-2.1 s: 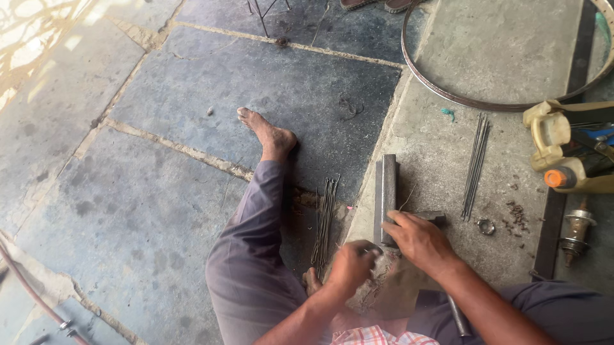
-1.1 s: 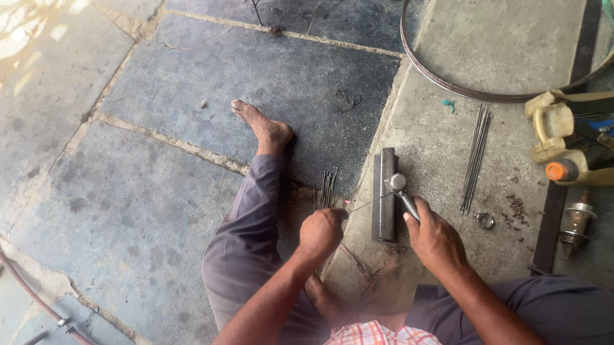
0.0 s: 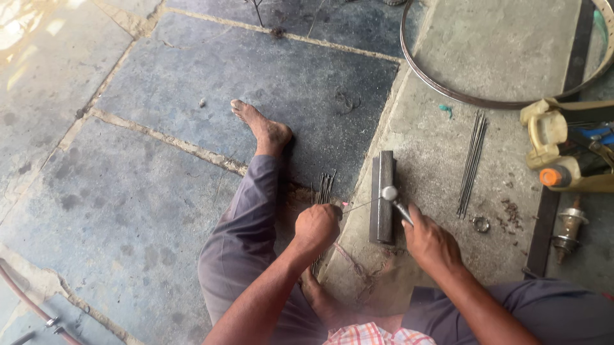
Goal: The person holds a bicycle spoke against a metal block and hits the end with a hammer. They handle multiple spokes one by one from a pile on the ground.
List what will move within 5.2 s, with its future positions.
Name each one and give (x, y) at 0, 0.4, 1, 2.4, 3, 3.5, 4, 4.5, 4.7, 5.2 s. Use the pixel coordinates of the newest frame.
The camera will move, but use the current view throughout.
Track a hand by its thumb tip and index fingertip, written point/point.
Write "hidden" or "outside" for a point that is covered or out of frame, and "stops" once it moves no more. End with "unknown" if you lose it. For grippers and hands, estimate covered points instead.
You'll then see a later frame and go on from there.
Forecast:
steel hammer: (405, 215) (405, 213) (423, 212) (407, 213) (411, 213) (431, 251) (427, 249) (428, 241) (428, 229) (406, 201)
thin metal bicycle spoke: (365, 204) (364, 203) (373, 204) (368, 205) (369, 206) (390, 205) stops
left hand: (328, 218)/(334, 221) (330, 220)/(333, 224) (341, 228)/(345, 232) (341, 221)/(339, 226) (342, 226)/(343, 229) (389, 251)/(392, 251) (386, 249)/(389, 251) stops
right hand: (408, 223)/(415, 202) (407, 222)/(412, 208) (416, 217)/(422, 216) (407, 221)/(415, 206) (407, 221)/(415, 210) (420, 242)/(420, 248) (417, 240)/(417, 246) (415, 234)/(417, 238) (418, 229)/(423, 231) (406, 207)/(414, 190)

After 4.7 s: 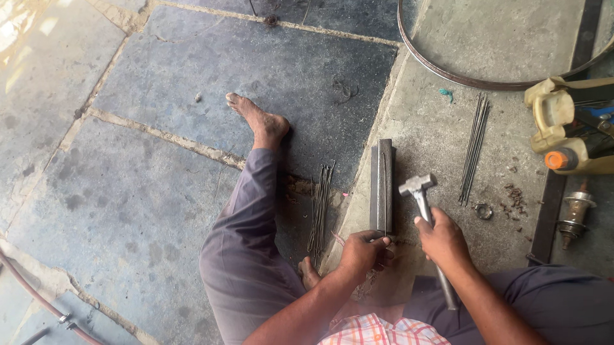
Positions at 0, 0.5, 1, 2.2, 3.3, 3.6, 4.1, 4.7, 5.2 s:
steel hammer: (428, 220) (405, 194) (409, 195) (422, 196) (405, 196) (410, 200) (433, 225) (433, 226) (431, 215)
right hand: (418, 221)/(423, 223) (405, 200)/(413, 181) (408, 206)/(415, 189) (415, 202)/(420, 196) (408, 207)/(414, 185) (411, 214)/(414, 204) (421, 221)/(428, 220) (421, 222)/(423, 228) (421, 215)/(426, 213)

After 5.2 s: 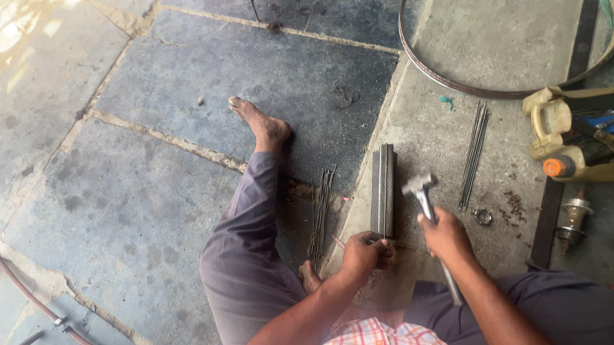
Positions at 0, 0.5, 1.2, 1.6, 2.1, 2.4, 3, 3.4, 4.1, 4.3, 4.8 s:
steel hammer: (431, 218) (405, 174) (405, 182) (409, 204) (415, 220) (422, 205) (407, 192) (413, 184) (408, 187) (408, 198) (428, 247)
right hand: (421, 218)/(426, 217) (406, 183)/(412, 169) (406, 193)/(415, 177) (411, 217)/(419, 198) (409, 225)/(414, 213) (415, 210)/(420, 202) (406, 200)/(414, 182) (411, 193)/(416, 184) (411, 196)/(416, 179) (409, 208)/(415, 189) (422, 221)/(433, 213)

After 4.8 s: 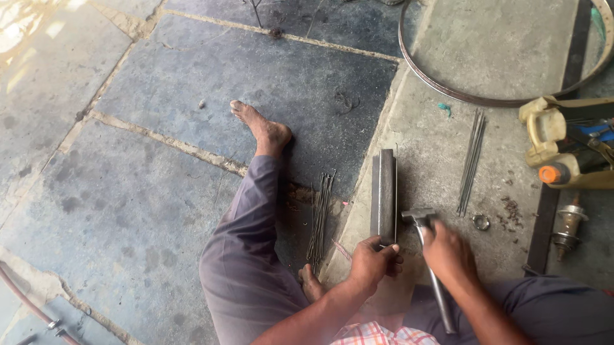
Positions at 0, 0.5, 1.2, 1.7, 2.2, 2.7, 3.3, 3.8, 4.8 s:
thin metal bicycle spoke: (395, 196) (482, 165) (458, 158) stops
left hand: (396, 246)/(395, 249) (384, 247)/(386, 249) (320, 227)/(319, 231) (318, 228)/(317, 226) (347, 262)/(335, 262) (363, 330)/(359, 329) outside/(360, 343) (282, 211)/(280, 214) (316, 228)/(311, 227)
right hand: (424, 227)/(435, 219) (471, 190)/(481, 191) (446, 213)/(458, 211) (429, 228)/(442, 218) (435, 226)/(444, 231) (433, 223)/(443, 225) (434, 224)/(443, 225) (431, 220)/(441, 220) (432, 227)/(443, 224)

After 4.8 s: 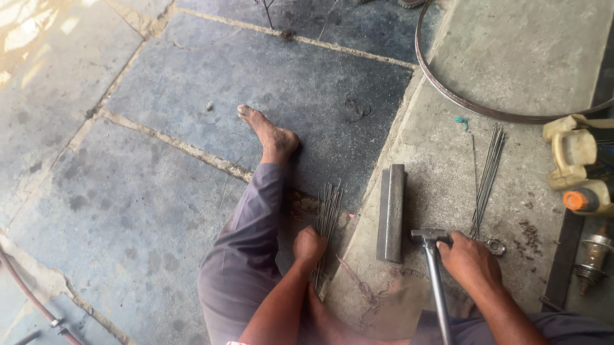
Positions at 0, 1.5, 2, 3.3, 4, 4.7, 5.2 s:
steel hammer: (436, 278) (436, 278) (432, 275) (430, 242) (426, 235) (417, 223) (415, 214)
left hand: (319, 238)/(314, 236) (389, 281)/(389, 285) (389, 279)/(388, 285) (393, 265)/(396, 270) (392, 266)/(396, 268) stops
right hand: (442, 246)/(454, 243) (394, 245)/(392, 248) (426, 247)/(443, 251) (427, 249)/(431, 231) (433, 242)/(428, 221) (424, 231)/(426, 213) (420, 222)/(425, 205)

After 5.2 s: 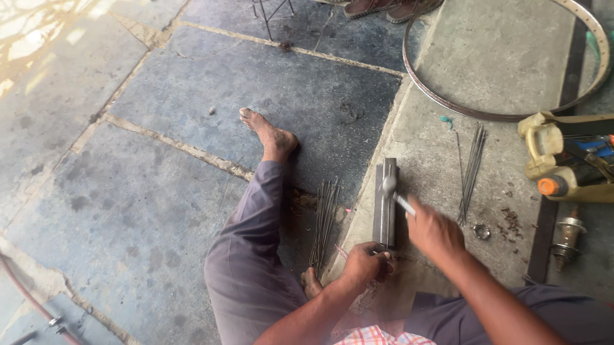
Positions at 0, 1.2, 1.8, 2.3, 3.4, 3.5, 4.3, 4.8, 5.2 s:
steel hammer: (407, 206) (438, 230) (440, 225) (421, 206) (412, 204) (413, 203) (405, 207) (426, 207) (410, 200)
thin metal bicycle spoke: (389, 208) (387, 215) (383, 207) (371, 201) (371, 199) stops
left hand: (388, 253)/(390, 255) (385, 265)/(391, 270) (365, 249)/(369, 252) (338, 219)/(346, 216) (337, 220)/(335, 220) (337, 218)/(336, 220) (336, 221)/(335, 224) (336, 218)/(340, 220) (334, 216)/(332, 220)
right hand: (412, 214)/(416, 198) (399, 218)/(385, 214) (432, 228)/(445, 222) (413, 213)/(420, 215) (410, 211)/(415, 203) (410, 211)/(415, 202) (407, 216)/(414, 203) (418, 211)/(424, 207) (406, 206)/(412, 197)

